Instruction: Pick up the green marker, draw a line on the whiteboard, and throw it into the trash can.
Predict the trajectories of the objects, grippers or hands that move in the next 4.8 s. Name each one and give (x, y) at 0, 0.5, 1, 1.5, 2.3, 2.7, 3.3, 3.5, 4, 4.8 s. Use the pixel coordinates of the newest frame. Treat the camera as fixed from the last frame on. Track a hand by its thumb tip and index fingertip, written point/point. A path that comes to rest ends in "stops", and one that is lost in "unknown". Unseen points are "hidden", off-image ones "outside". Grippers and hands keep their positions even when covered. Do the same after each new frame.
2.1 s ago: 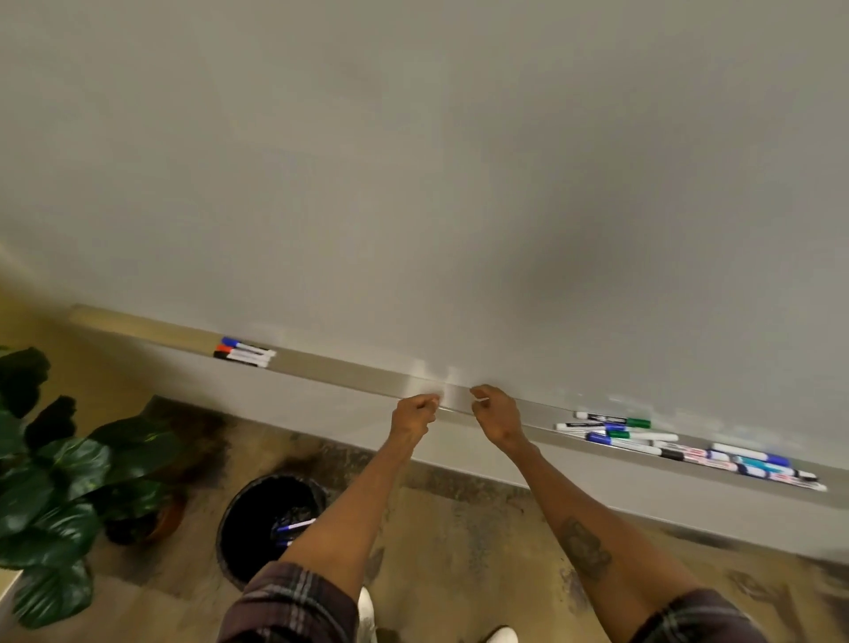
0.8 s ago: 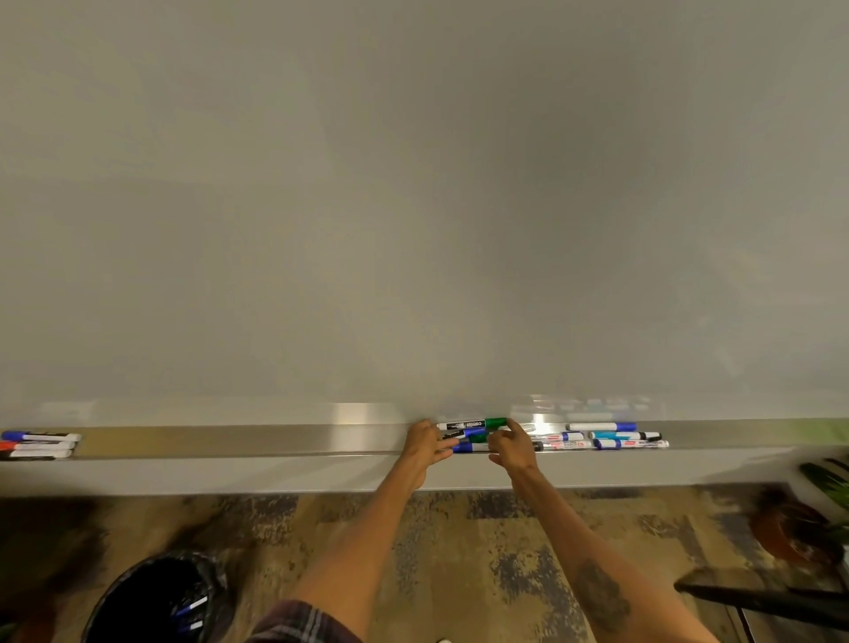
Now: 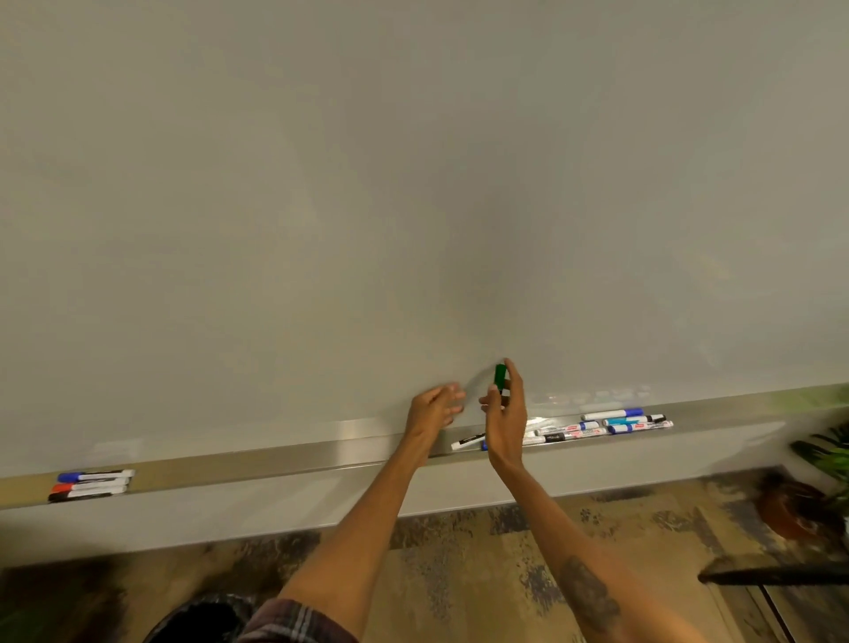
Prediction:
green-capped white marker: (503, 384) (386, 359) (345, 278) (319, 68) outside outside outside outside (235, 169) (128, 295)
left hand: (453, 386)/(460, 387) (370, 346)/(390, 343) (262, 215)/(288, 208) outside outside outside outside outside (27, 91)/(28, 59) (15, 281)/(31, 257)
right hand: (491, 386)/(502, 363) (381, 362)/(377, 351) (339, 270)/(343, 235) (343, 32)/outside outside outside outside outside (229, 166)/(208, 149) (128, 291)/(118, 285)

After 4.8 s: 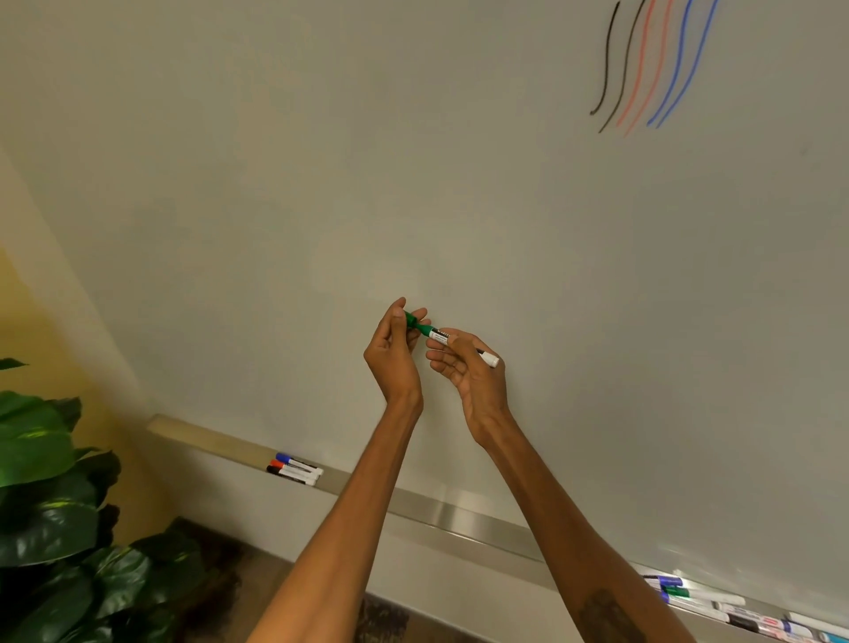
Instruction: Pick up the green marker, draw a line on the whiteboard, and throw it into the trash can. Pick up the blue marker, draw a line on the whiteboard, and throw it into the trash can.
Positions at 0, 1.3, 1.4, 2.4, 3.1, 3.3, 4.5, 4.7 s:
green-capped white marker: (450, 341) (286, 489) (283, 509) outside stops
left hand: (397, 317)/(403, 304) (252, 472)/(261, 461) (250, 495)/(257, 484) (223, 601)/(229, 599) (382, 534)/(389, 529) (440, 528)/(444, 525) (617, 585)/(627, 582) (621, 584)/(621, 579)
right hand: (450, 338)/(439, 333) (286, 486)/(280, 483) (279, 512)/(274, 508) (275, 598)/(283, 587) (410, 550)/(405, 535) (470, 547)/(465, 529) (684, 603)/(689, 581) (685, 601)/(684, 584)

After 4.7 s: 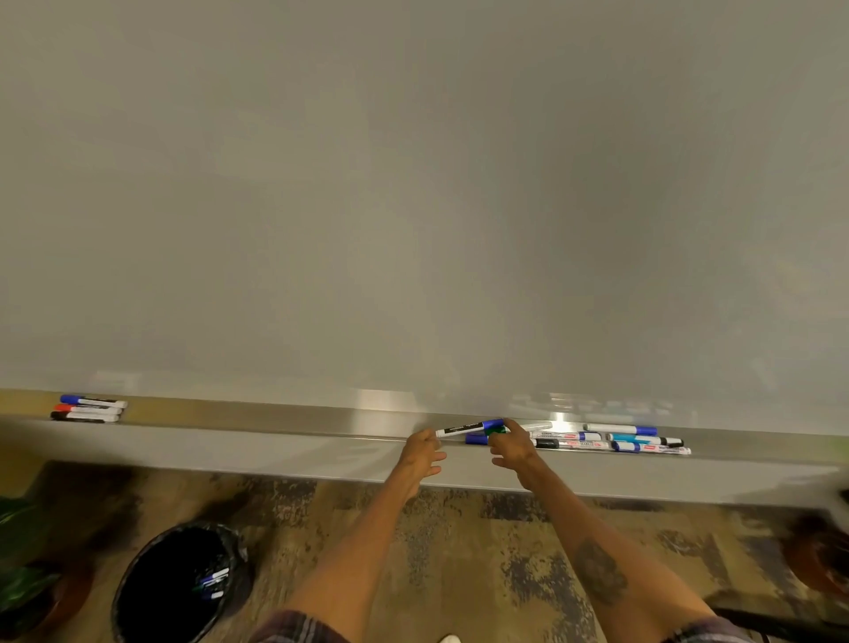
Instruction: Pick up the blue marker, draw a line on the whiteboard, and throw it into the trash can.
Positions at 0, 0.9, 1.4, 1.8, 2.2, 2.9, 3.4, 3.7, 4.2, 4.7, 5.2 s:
blue-capped white marker: (471, 428) (450, 363) (352, 317) (307, 259) (278, 198) (234, 37) outside outside outside outside outside
left hand: (436, 444)/(440, 437) (402, 375)/(416, 376) (310, 289)/(338, 286) (247, 218)/(281, 227) (189, 136)/(227, 144) outside outside outside outside outside outside
right hand: (493, 443)/(499, 426) (434, 367)/(446, 342) (324, 318)/(333, 295) (263, 254)/(284, 227) (220, 189)/(245, 159) outside outside outside outside unknown

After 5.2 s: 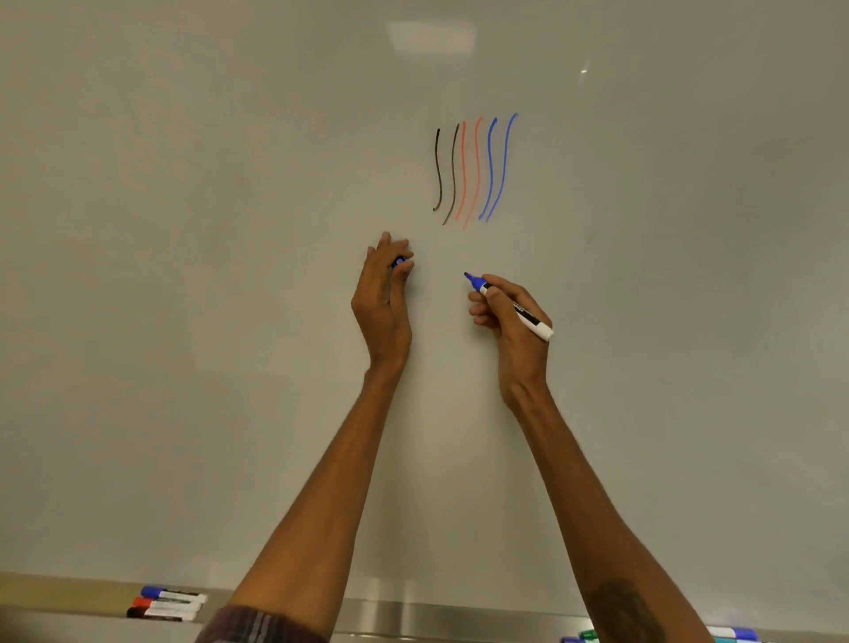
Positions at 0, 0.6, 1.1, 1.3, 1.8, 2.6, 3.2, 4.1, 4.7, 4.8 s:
blue-capped white marker: (511, 308) (437, 364) (406, 375) (406, 377) (406, 381) (395, 394) (278, 505) outside outside outside
left hand: (402, 261)/(403, 252) (348, 329)/(361, 325) (339, 356)/(352, 349) (347, 361)/(352, 349) (356, 374)/(353, 359) (339, 384)/(344, 373) (211, 485)/(211, 472) outside outside outside
right hand: (493, 293)/(486, 282) (407, 360)/(401, 348) (375, 384)/(377, 369) (375, 385)/(379, 369) (379, 385)/(377, 379) (367, 395)/(359, 396) (251, 512)/(243, 513) outside outside outside

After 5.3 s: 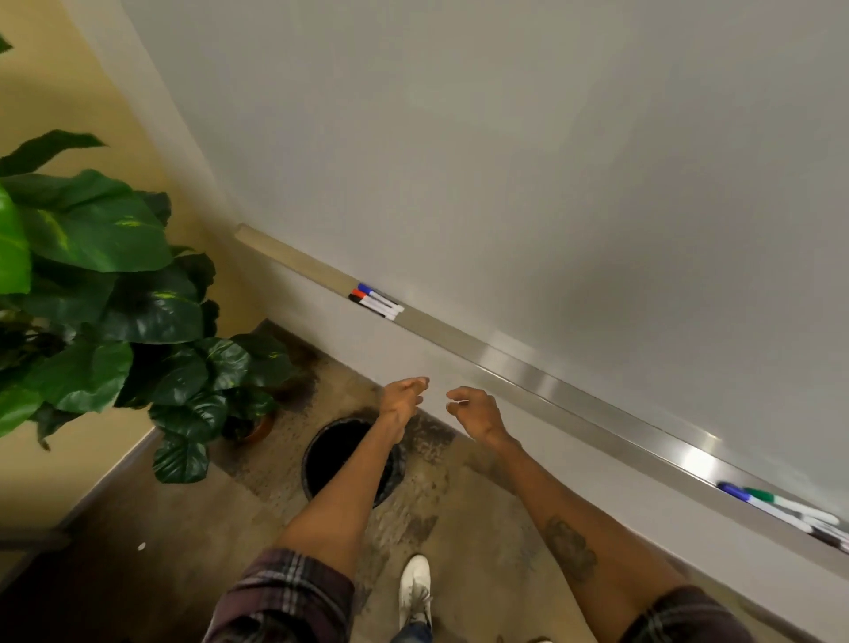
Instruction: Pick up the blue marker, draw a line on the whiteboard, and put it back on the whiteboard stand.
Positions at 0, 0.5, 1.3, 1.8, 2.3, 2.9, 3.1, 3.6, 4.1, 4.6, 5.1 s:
blue-capped white marker: (764, 508) (764, 508) (764, 508) (770, 507) (759, 503) (747, 459) (745, 447) (774, 375) (843, 296) outside outside
left hand: (428, 384)/(433, 383) (606, 403)/(602, 403) (753, 492)/(764, 499) (755, 497)/(766, 497) (738, 490)/(745, 490) (730, 434)/(729, 429) (735, 416)/(737, 417) (800, 357)/(806, 354) outside outside outside
right hand: (455, 406)/(452, 397) (639, 428)/(635, 415) (837, 551)/(833, 540) (824, 545)/(826, 531) (805, 532)/(809, 523) (802, 492)/(788, 485) (770, 461)/(766, 459) (796, 373)/(781, 356) outside outside outside

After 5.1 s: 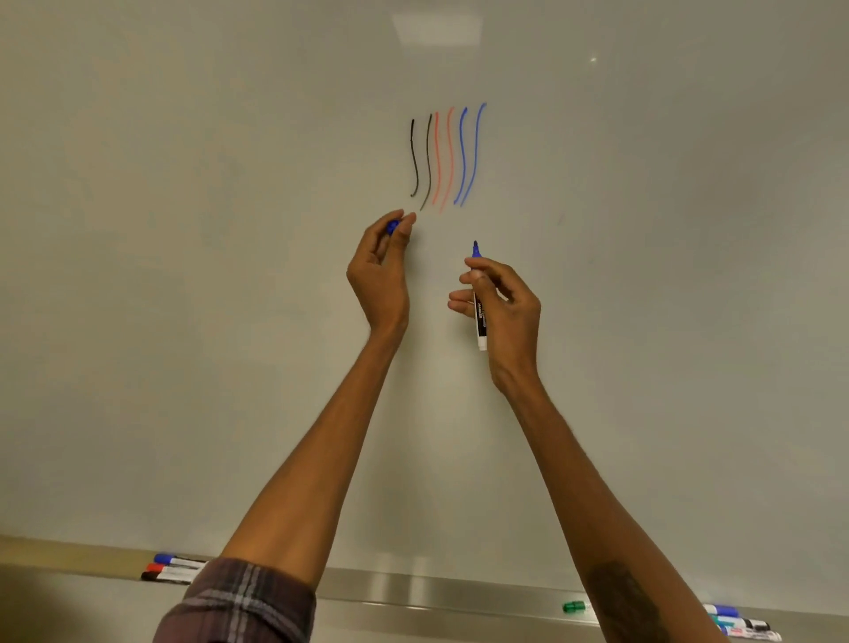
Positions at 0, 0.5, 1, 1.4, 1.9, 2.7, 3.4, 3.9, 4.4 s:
blue-capped white marker: (479, 298) (527, 243) (514, 153) (496, 236) (519, 155) (421, 324) (371, 359) (340, 386) (276, 435)
left hand: (409, 228)/(401, 220) (389, 212)/(389, 198) (397, 219)/(390, 202) (395, 221)/(388, 207) (394, 224)/(386, 208) (347, 281)/(343, 271) (326, 336)/(332, 328) (296, 370)/(303, 362) (238, 420)/(240, 416)
right hand: (480, 273)/(472, 261) (515, 224)/(498, 212) (503, 141)/(509, 126) (485, 220)/(489, 210) (509, 151)/(514, 135) (412, 317)/(402, 305) (362, 355)/(362, 346) (327, 382)/(324, 376) (275, 435)/(276, 428)

